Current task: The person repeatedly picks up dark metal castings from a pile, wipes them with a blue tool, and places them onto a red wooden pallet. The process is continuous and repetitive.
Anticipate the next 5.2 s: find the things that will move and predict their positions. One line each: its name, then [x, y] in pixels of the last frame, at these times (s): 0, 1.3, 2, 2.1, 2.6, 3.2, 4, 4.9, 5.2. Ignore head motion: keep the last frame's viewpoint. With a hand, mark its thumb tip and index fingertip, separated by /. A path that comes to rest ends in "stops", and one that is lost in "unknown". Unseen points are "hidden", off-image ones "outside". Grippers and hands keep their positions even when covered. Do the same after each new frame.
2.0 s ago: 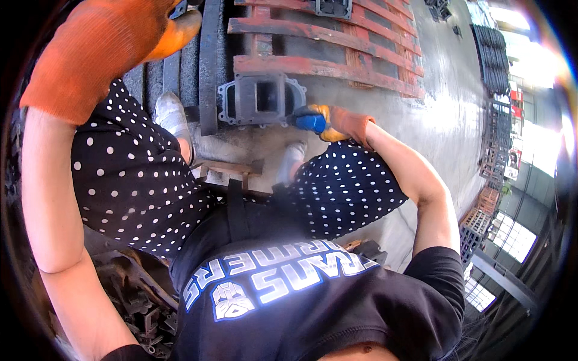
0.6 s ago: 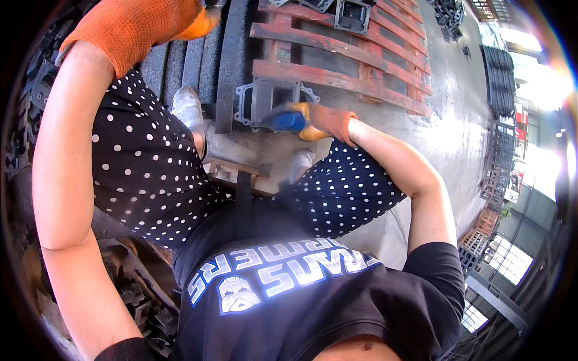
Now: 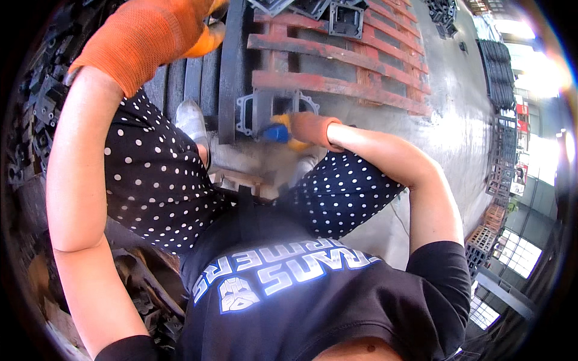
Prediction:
blue power tool: [274, 133] [300, 77] [319, 87] [325, 88] [334, 76] [340, 85] [345, 93] [357, 97] [364, 95]
dark square metal casting: [275, 110] [275, 110] [275, 110] [275, 110] [271, 108] [260, 116] outside outside outside
left hand: [206, 23]/[220, 3] [207, 23]/[209, 8] [230, 28]/[234, 15] [248, 33]/[252, 20] [293, 121]/[281, 106] [297, 126]/[283, 114] [351, 4]/outside [162, 102]/[161, 88] [171, 32]/[140, 29]
right hand: [293, 140]/[278, 125] [310, 91]/[302, 80] [326, 102]/[318, 85] [328, 104]/[324, 92] [336, 93]/[337, 92] [342, 94]/[345, 92] [347, 101]/[350, 96] [355, 107]/[354, 90] [363, 100]/[360, 90]

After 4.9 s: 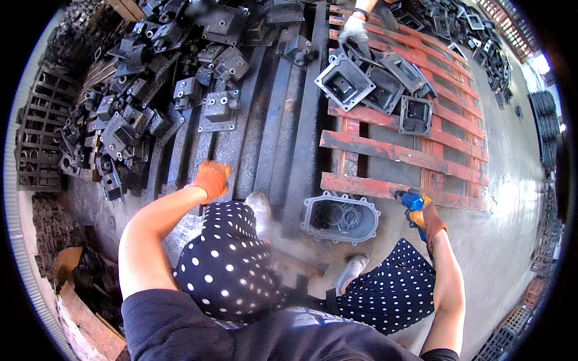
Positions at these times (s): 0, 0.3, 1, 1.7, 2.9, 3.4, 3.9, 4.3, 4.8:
blue power tool: [411, 201] [417, 201] [417, 198] [418, 199] [411, 198] [407, 197] [403, 197] [387, 199] [385, 201]
dark square metal casting: [218, 109] [223, 105] [200, 129] [214, 126] [257, 147] [346, 208] [341, 217] stops
left hand: [225, 186]/[224, 171] [235, 113]/[203, 102] [204, 138]/[204, 120] [240, 155]/[243, 138] [247, 151]/[249, 143] [338, 217]/[341, 210] [324, 192]/[332, 184] [250, 136]/[270, 119] [257, 229]/[275, 200]
right hand: [407, 213]/[408, 193] [416, 206]/[414, 194] [419, 207]/[417, 195] [415, 212]/[416, 195] [419, 192]/[409, 192] [406, 209]/[406, 197] [406, 208]/[406, 196] [394, 217]/[398, 203] [385, 211]/[382, 193]

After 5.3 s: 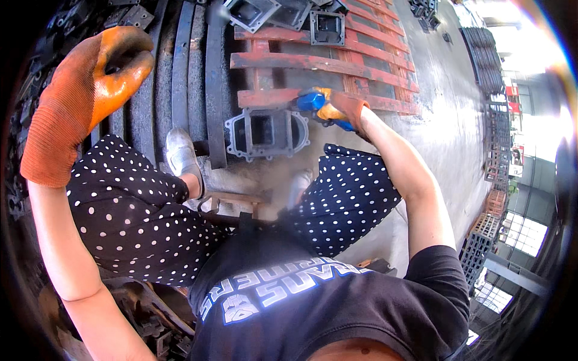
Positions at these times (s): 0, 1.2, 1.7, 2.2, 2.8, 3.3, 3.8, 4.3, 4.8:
blue power tool: [311, 102] [271, 101] [276, 112] [272, 153] [285, 147] [278, 151] [308, 145] [306, 141] [329, 95]
left hand: [109, 79]/[107, 40] [127, 78]/[129, 32] [170, 68]/[172, 39] [198, 70]/[183, 53] [223, 62]/[208, 41] [234, 56]/[221, 32] [231, 56]/[218, 36] [214, 44]/[216, 26] [275, 133]/[257, 118]
right hand: [316, 112]/[306, 96] [275, 111]/[263, 100] [293, 122]/[278, 106] [282, 162]/[263, 148] [294, 159]/[277, 142] [296, 161]/[278, 141] [318, 156]/[305, 140] [331, 152]/[319, 141] [330, 107]/[335, 103]

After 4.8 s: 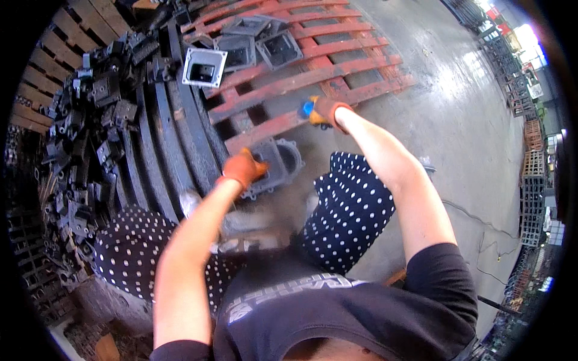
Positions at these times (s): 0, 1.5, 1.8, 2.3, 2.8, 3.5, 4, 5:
blue power tool: [307, 109] [309, 117] [313, 119] [315, 114] [327, 110] [332, 111] [325, 110] [313, 111]
dark square metal casting: [262, 166] [207, 23] [218, 31] [213, 34] [213, 34] [213, 34] [213, 34] hidden
dark square metal casting: [108, 153] [108, 153] [108, 153] [108, 153] [113, 153] [115, 152] [126, 187] [197, 142]
left hand: [266, 165]/[247, 159] [223, 32]/[213, 31] [230, 58]/[221, 40] [172, 168]/[180, 148] [114, 159]/[102, 141] [124, 150]/[120, 148] [143, 193]/[141, 196] [188, 144]/[187, 140]
right hand: [313, 120]/[316, 114] [310, 123]/[311, 114] [318, 126]/[318, 120] [320, 109]/[313, 110] [331, 113]/[322, 106] [333, 110]/[328, 104] [330, 117]/[319, 107] [317, 124]/[312, 111]

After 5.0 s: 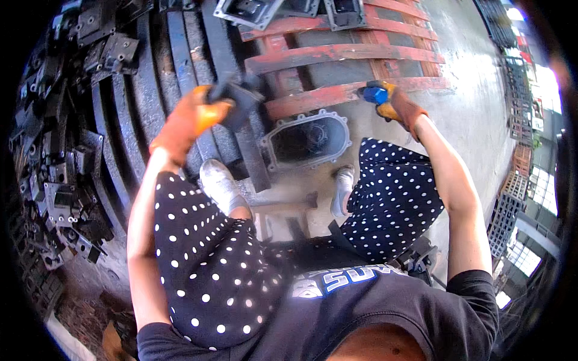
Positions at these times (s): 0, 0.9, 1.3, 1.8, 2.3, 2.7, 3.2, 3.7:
blue power tool: [375, 95] [354, 105] [342, 113] [344, 117] [346, 117] [334, 119] [338, 123] [322, 121]
dark square metal casting: [235, 101] [297, 141] [295, 145] stops
left hand: [229, 106]/[220, 96] [281, 137]/[278, 117] [171, 151]/[157, 141] [172, 157]/[157, 147] [188, 130]/[173, 118] [177, 139]/[163, 129] [169, 148]/[156, 140] [169, 141]/[157, 132]
right hand: [378, 110]/[372, 93] [364, 118]/[355, 102] [352, 125]/[337, 110] [356, 122]/[344, 111] [355, 127]/[343, 113] [344, 130]/[325, 115] [348, 135]/[343, 117] [336, 136]/[313, 113]

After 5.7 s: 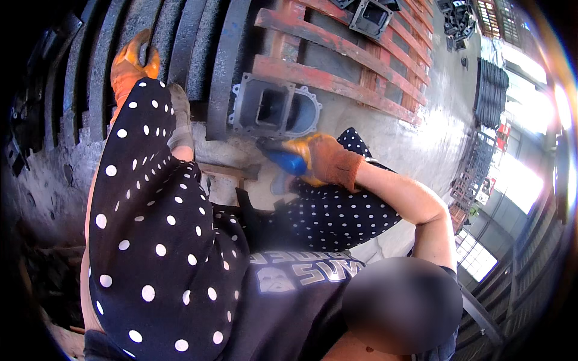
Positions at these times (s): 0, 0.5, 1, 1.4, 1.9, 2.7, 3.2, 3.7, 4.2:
blue power tool: [284, 159] [278, 157] [306, 165] [309, 163] [308, 146] [336, 91] [335, 91] [336, 93] [339, 96]
dark square metal casting: [266, 106] [266, 106] [266, 106] [266, 106] [262, 100] [256, 99] [276, 93] outside outside
right hand: [299, 175]/[294, 151] [295, 172]/[284, 148] [321, 181]/[315, 161] [323, 179]/[317, 157] [322, 162]/[317, 143] [349, 113]/[350, 103] [341, 120]/[345, 109] [338, 103]/[342, 98] [346, 108]/[345, 105]

